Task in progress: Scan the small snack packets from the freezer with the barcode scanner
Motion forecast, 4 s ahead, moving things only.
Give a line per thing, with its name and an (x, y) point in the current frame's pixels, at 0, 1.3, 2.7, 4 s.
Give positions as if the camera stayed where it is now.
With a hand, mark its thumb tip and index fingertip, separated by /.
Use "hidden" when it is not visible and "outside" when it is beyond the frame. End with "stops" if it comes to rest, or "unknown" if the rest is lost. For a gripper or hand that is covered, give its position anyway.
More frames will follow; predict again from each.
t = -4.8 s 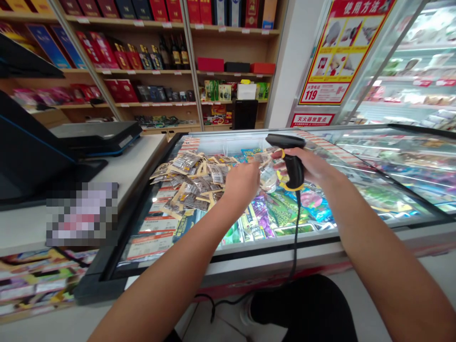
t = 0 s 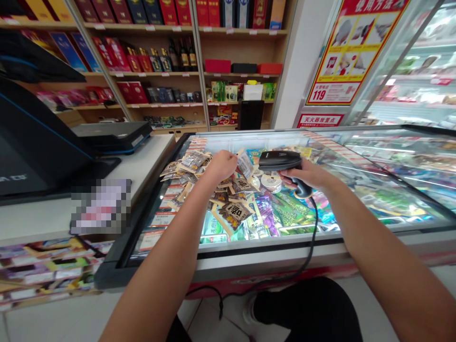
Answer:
black and yellow barcode scanner: (286, 168) (280, 176) (285, 164) (292, 168)
left hand: (235, 159)/(239, 170) (235, 162)/(232, 158) (236, 149)/(228, 145) (245, 167)/(247, 167)
right hand: (278, 175)/(285, 178) (271, 179)/(271, 172) (276, 171)/(277, 170) (283, 173)/(283, 170)

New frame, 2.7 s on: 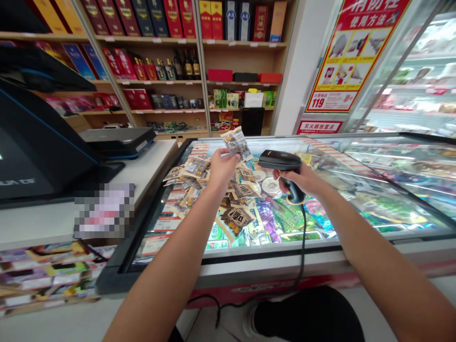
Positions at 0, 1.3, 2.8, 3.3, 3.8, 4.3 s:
black and yellow barcode scanner: (286, 171) (292, 174) (291, 171) (300, 166) (297, 160) hidden
small tan snack packet: hidden (255, 182) (250, 158) (247, 153) hidden hidden
left hand: (238, 156)/(231, 152) (247, 173)/(248, 173) (251, 165)/(246, 167) (246, 159)/(243, 158) (204, 160)/(202, 162) (221, 163)/(224, 166)
right hand: (277, 178)/(278, 176) (284, 179)/(284, 176) (282, 176)/(282, 177) (289, 168)/(288, 171) (290, 156)/(293, 164) unknown

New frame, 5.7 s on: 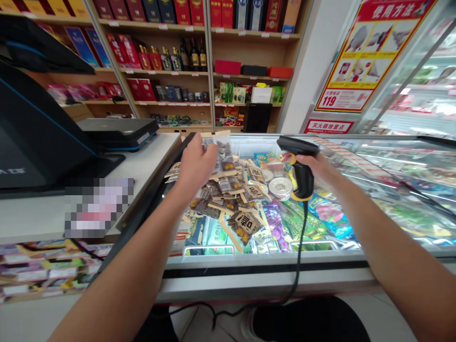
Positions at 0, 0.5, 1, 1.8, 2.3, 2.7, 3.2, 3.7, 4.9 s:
black and yellow barcode scanner: (301, 161) hidden hidden (296, 170) (296, 172) (304, 158) (302, 163) (309, 158) (312, 173)
small tan snack packet: hidden hidden hidden hidden hidden hidden hidden (287, 164) (288, 192)
left hand: (212, 148)/(214, 150) (204, 160)/(197, 155) (214, 156)/(211, 149) (227, 159)/(227, 164) (220, 155)/(222, 160) (206, 160)/(210, 156) (215, 159)/(217, 157) (243, 173)/(248, 173) (283, 193)/(276, 189)

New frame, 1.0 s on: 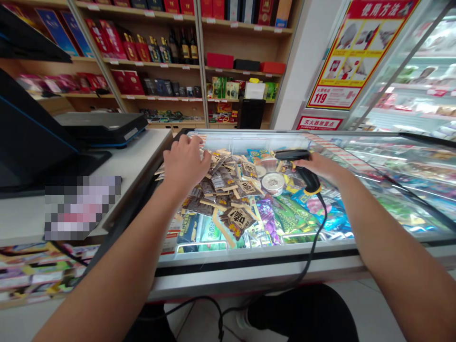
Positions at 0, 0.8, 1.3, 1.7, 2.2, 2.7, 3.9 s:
black and yellow barcode scanner: hidden (287, 165) (286, 167) (295, 154) (293, 159) (299, 153) (302, 168)
small tan snack packet: hidden hidden hidden hidden hidden (279, 160) (279, 187)
left hand: (205, 152)/(202, 144) (218, 155)/(219, 160) (211, 151)/(213, 156) (197, 156)/(201, 152) (206, 155)/(208, 153) (235, 169)/(240, 168) (274, 188)/(268, 184)

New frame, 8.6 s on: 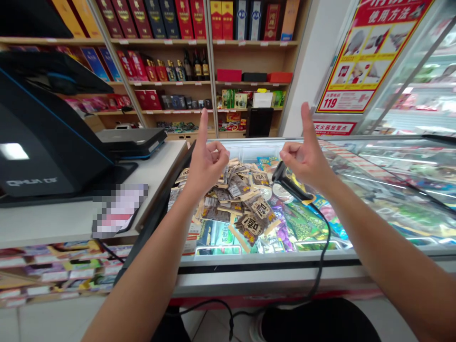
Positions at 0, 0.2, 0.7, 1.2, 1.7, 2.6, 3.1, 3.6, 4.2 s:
black and yellow barcode scanner: (289, 182) (289, 182) (289, 182) (289, 182) (281, 170) (235, 164) (249, 175) (251, 179) (247, 177)
small tan snack packet: hidden hidden hidden hidden hidden (262, 199) (284, 166) (283, 168) hidden
left hand: (229, 152)/(202, 113) (237, 162)/(219, 122) (187, 135)/(206, 168) (217, 134)/(223, 165) (259, 161)/(267, 177) (224, 150)/(239, 162) (247, 168)/(262, 184) (252, 170)/(261, 187) (245, 168)/(254, 178)
right hand: (276, 156)/(298, 109) (264, 164)/(273, 121) (332, 126)/(310, 163) (279, 166)/(290, 158) (269, 159)/(274, 149) (255, 210)/(253, 198) (285, 150)/(272, 163) (284, 149)/(270, 166) (274, 177)/(273, 165)

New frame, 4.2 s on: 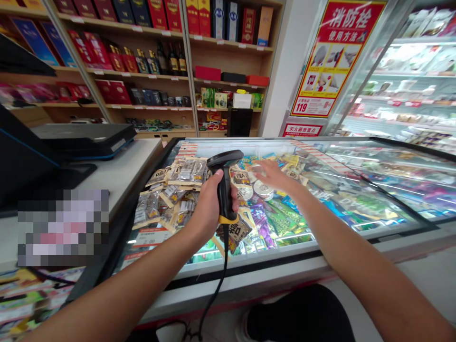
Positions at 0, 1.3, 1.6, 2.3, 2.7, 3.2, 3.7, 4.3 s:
black and yellow barcode scanner: (224, 177) (257, 192) (256, 191) (219, 172) (225, 174) (253, 188) (256, 196) (256, 191)
small tan snack packet: hidden hidden hidden (239, 200) (262, 172) (272, 171) (271, 171) (276, 170)
left hand: (224, 168)/(233, 178) (260, 199)/(247, 211) (260, 198)/(248, 208) (222, 160)/(227, 169) (228, 165)/(229, 177) (255, 195)/(245, 205) (259, 207)/(249, 213) (258, 200)/(244, 211)
right hand: (254, 177)/(254, 165) (272, 152)/(278, 165) (274, 154)/(279, 161) (239, 219)/(226, 189) (256, 174)/(254, 176) (266, 156)/(269, 167) (269, 157)/(273, 167) (271, 159)/(276, 166)

